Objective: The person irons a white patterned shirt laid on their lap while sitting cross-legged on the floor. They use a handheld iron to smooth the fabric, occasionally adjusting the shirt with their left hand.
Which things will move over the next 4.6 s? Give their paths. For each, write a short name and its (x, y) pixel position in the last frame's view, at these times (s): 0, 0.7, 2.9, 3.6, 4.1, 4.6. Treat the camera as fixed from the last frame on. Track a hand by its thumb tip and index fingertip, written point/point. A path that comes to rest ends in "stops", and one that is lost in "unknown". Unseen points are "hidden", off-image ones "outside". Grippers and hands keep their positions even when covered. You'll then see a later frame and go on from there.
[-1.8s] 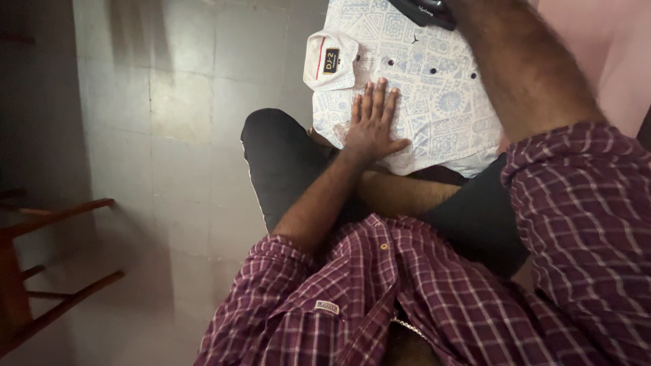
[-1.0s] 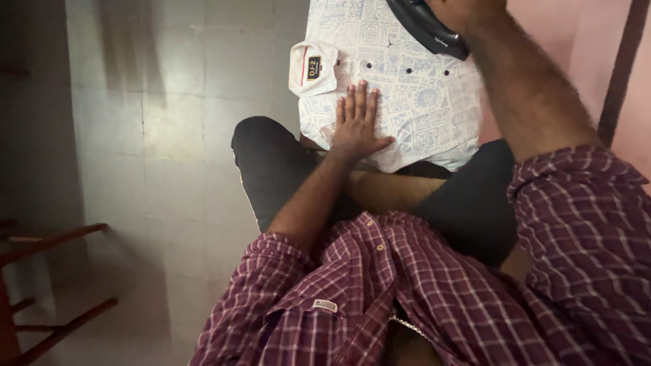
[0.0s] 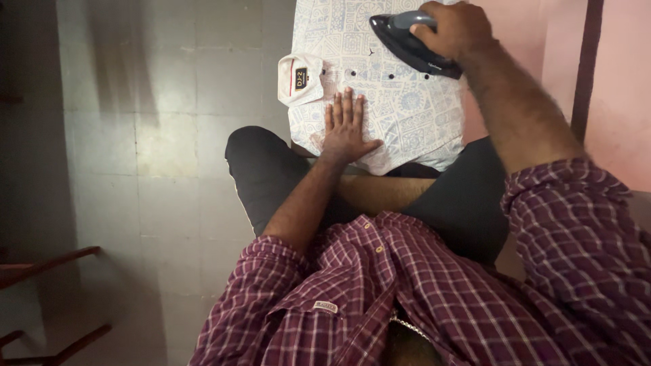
black clothes iron: (412, 43) (363, 52) (477, 42) (429, 40) (390, 38) (390, 38)
right hand: (414, 32)/(425, 10) (362, 50)/(364, 28) (488, 23)/(501, 7) unknown

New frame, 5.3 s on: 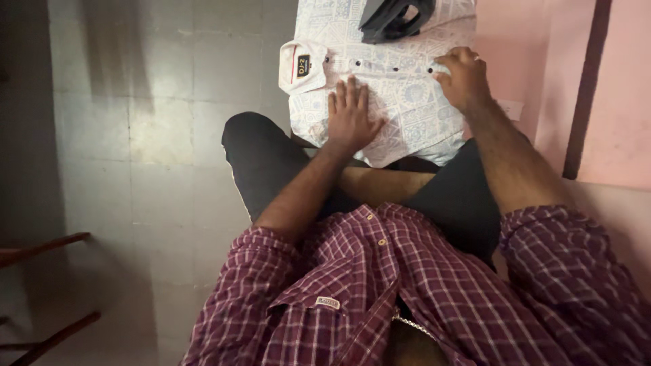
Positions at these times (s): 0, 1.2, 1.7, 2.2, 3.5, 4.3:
left hand: (383, 119)/(362, 82) (380, 97)/(359, 58) (377, 104)/(349, 64) (374, 110)/(347, 67) (373, 120)/(346, 76) (371, 121)/(344, 78)
right hand: (437, 75)/(439, 62) (406, 93)/(434, 54) (447, 65)/(471, 48) (450, 47)/(463, 41) (470, 36)/(481, 26) outside

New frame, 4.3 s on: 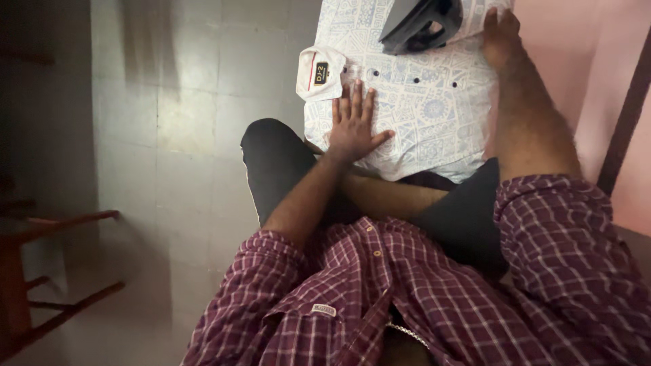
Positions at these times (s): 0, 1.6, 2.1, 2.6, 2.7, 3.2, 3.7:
black clothes iron: (422, 25) (416, 37) (466, 39) (507, 41) (514, 43) (527, 49) (497, 56)
right hand: (488, 12)/(502, 9) (417, 28)/(423, 6) unknown

